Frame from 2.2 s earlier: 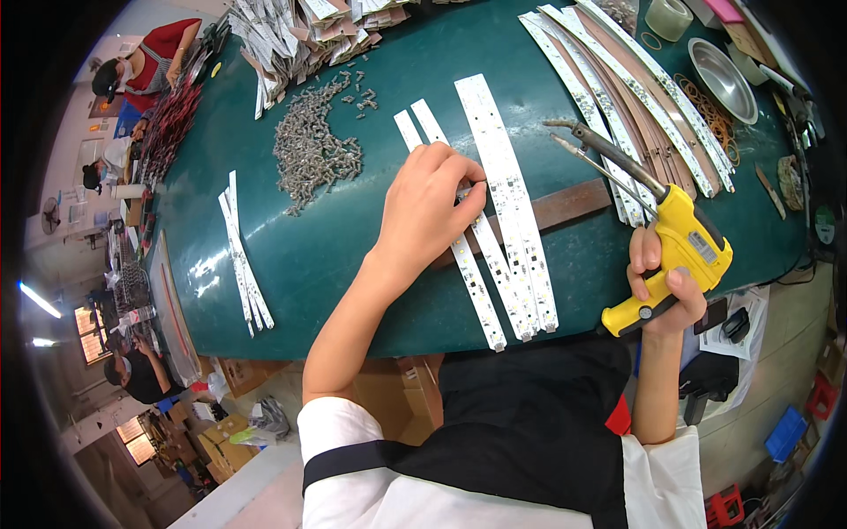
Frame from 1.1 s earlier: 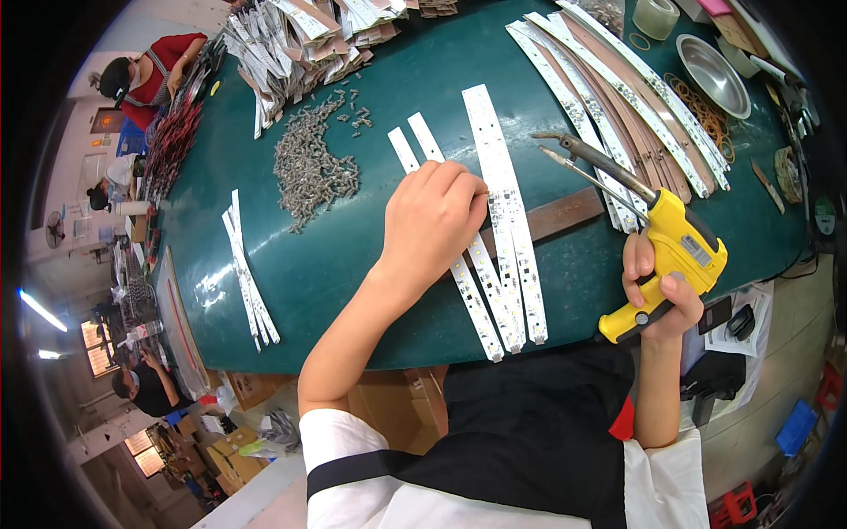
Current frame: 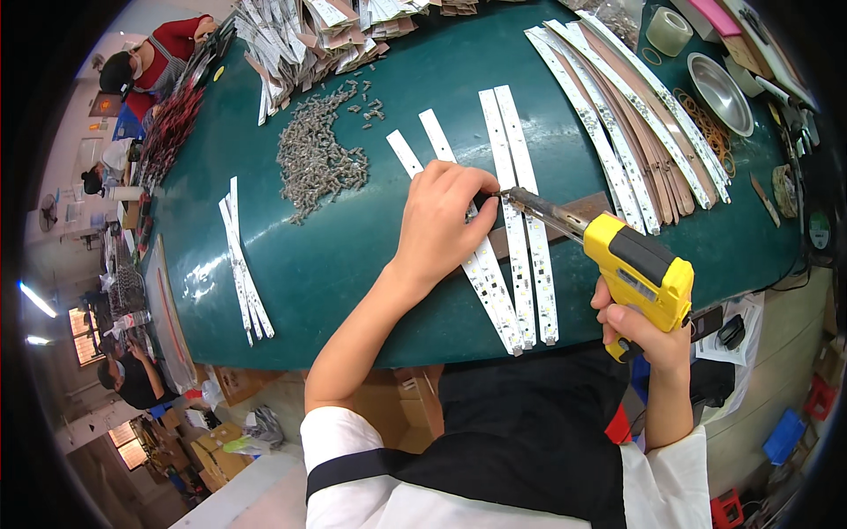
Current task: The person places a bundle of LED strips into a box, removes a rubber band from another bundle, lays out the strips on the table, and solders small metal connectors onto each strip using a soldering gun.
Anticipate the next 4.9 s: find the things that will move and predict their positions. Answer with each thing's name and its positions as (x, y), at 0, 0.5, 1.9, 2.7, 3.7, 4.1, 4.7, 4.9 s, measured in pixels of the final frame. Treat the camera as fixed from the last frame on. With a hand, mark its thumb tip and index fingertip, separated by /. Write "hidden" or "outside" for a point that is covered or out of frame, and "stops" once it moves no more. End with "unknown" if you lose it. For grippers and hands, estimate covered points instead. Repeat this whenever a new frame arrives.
yellow soldering gun: (627, 261) (627, 259) (685, 249) stops
white LED strip: (512, 218) (512, 218) (513, 216) (508, 239) stops
left hand: (488, 201)/(491, 188) (486, 201)/(487, 192) (503, 189)/(500, 175) (504, 193)/(501, 181) (503, 194)/(505, 184) (510, 189)/(516, 178) stops
right hand: (612, 309)/(607, 239) (610, 311)/(606, 250) (683, 286)/(662, 222) stops

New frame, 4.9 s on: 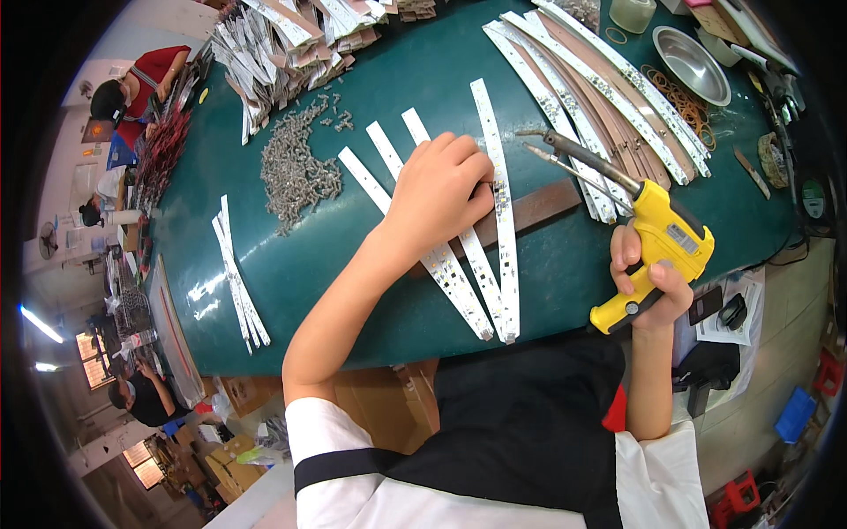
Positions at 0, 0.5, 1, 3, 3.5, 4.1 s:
yellow soldering gun: (662, 230) (662, 228) (665, 236) (635, 256) (699, 227) (702, 226)
white LED strip: (426, 257) (426, 257) (426, 257) (426, 257) (426, 257) (406, 227)
white LED strip: (443, 250) (443, 250) (443, 250) (443, 250) (443, 250) (427, 208)
white LED strip: (468, 237) (468, 237) (468, 237) (468, 237) (468, 237) (453, 204)
left hand: (479, 186)/(481, 178) (481, 191)/(489, 178) (497, 196)/(495, 192) (476, 195)/(478, 186) (397, 236)/(397, 247) (499, 297)/(499, 277)
right hand: (663, 269)/(632, 205) (663, 270)/(633, 209) (661, 275)/(637, 217) (612, 309)/(614, 248) (694, 264)/(678, 201) (697, 264)/(683, 198)

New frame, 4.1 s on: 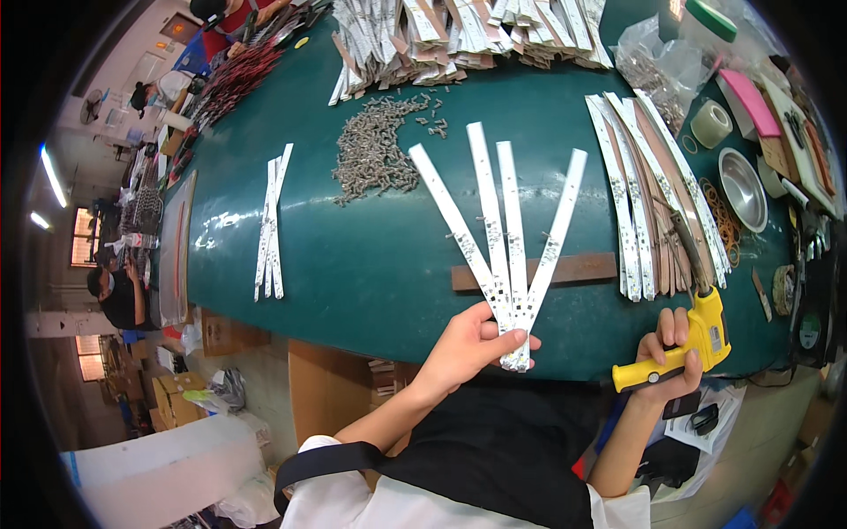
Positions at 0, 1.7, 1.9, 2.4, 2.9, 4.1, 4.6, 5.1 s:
yellow soldering gun: (705, 327) (716, 353) (716, 351) (716, 347) (720, 348) (717, 338) stops
white LED strip: hidden hidden hidden hidden (561, 198) (550, 228) (550, 228) (565, 221)
white LED strip: hidden hidden hidden hidden hidden (522, 223) (541, 230) (548, 224)
left hand: (522, 333)/(524, 317) (630, 186)/(656, 190) (638, 185)/(660, 189) (631, 178)/(652, 188) (537, 190)/(564, 212) (503, 232)/(531, 221) (525, 222)/(546, 226) (525, 277)/(557, 256)
right hand: (692, 356)/(697, 300) (702, 381)/(715, 330) (702, 381)/(714, 333) (704, 377)/(710, 331) (707, 373)/(711, 339) (702, 370)/(715, 299) (702, 368)/(715, 300) unknown

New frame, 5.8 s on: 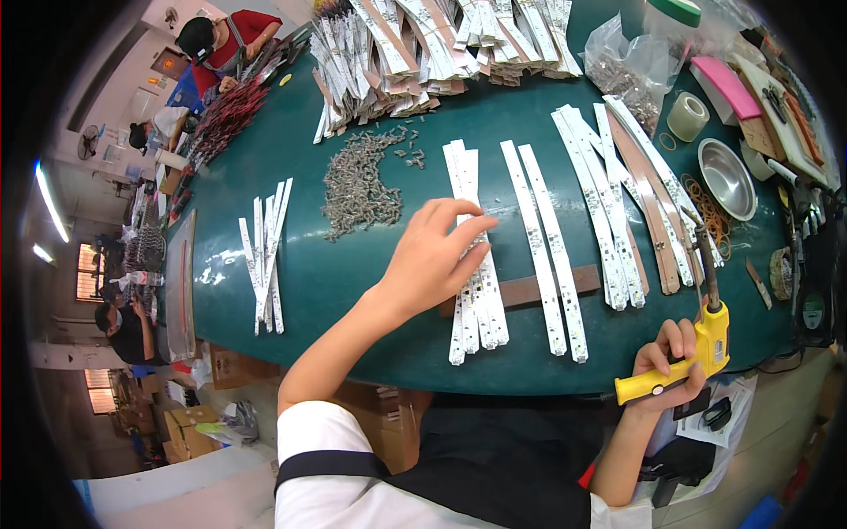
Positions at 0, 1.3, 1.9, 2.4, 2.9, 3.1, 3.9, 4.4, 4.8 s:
yellow soldering gun: (711, 337) (712, 338) (710, 336) (708, 335) (709, 335) (708, 335) (691, 344) (676, 341) (666, 345)
white LED strip: hidden (505, 246) (511, 249) (509, 249) (522, 248) (526, 245) (526, 244) (526, 244) (519, 250)
left hand: (475, 251)/(491, 221) (522, 300)/(526, 234) (507, 299)/(502, 231) (508, 296)/(507, 254) (528, 302)/(520, 232) (527, 306)/(528, 234) (495, 272)/(495, 226) (483, 293)/(481, 252) (521, 314)/(528, 254)
right hand: (697, 369)/(706, 299) (697, 369)/(706, 297) (697, 368)/(705, 294) (695, 368)/(704, 297) (697, 367)/(706, 297) (697, 367)/(705, 297) (674, 381)/(678, 317) (657, 379)/(656, 315) (648, 381)/(653, 317)

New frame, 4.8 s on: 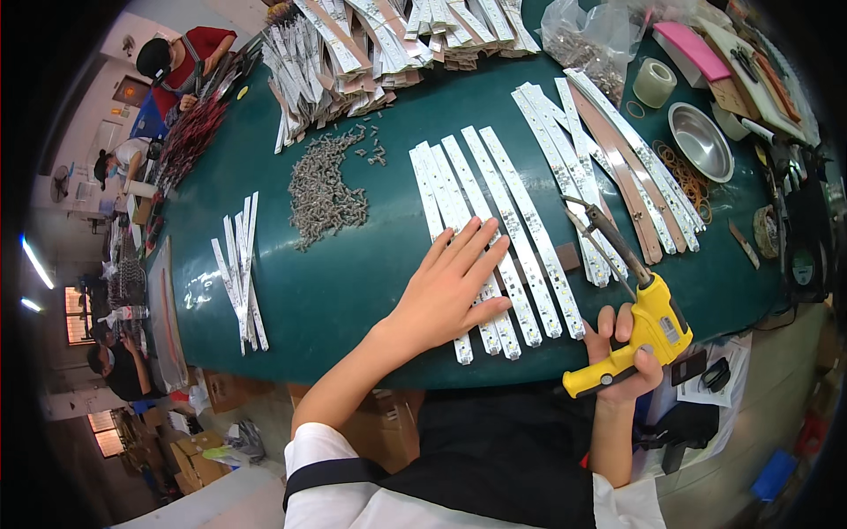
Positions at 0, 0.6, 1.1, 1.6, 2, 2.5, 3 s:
yellow soldering gun: (656, 317) (658, 321) (682, 330) (679, 340) (669, 338) (603, 330) (589, 332)
left hand: (504, 300)/(504, 238) (540, 302)/(547, 235) (487, 257)/(477, 199) (394, 194)/(379, 153) (388, 113)/(379, 112) (430, 239)/(432, 229) (438, 241)/(439, 233)
right hand: (642, 356)/(640, 289) (644, 362)/(641, 294) (661, 371)/(667, 295) (655, 379)/(665, 304) (648, 382)/(654, 305) (578, 370)/(584, 279) (556, 365)/(572, 286)

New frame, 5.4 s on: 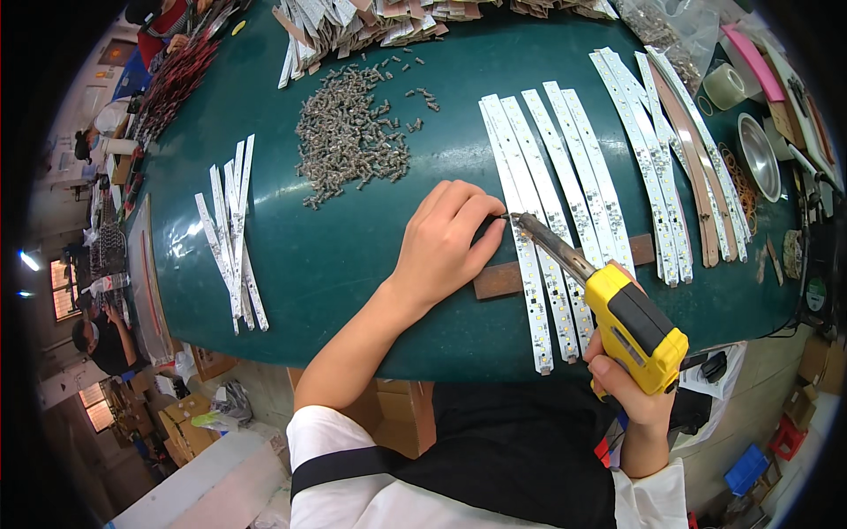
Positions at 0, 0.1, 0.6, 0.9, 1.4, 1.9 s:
yellow soldering gun: (625, 317) (625, 318) (695, 328) (691, 334) stops
white LED strip: (520, 233) (520, 233) (520, 233) (520, 233) (520, 233) (503, 243)
right hand: (595, 363)/(613, 276) (595, 364)/(612, 278) (660, 365)/(669, 297) (661, 369)/(668, 304) (662, 369)/(675, 295) (657, 371)/(659, 305)

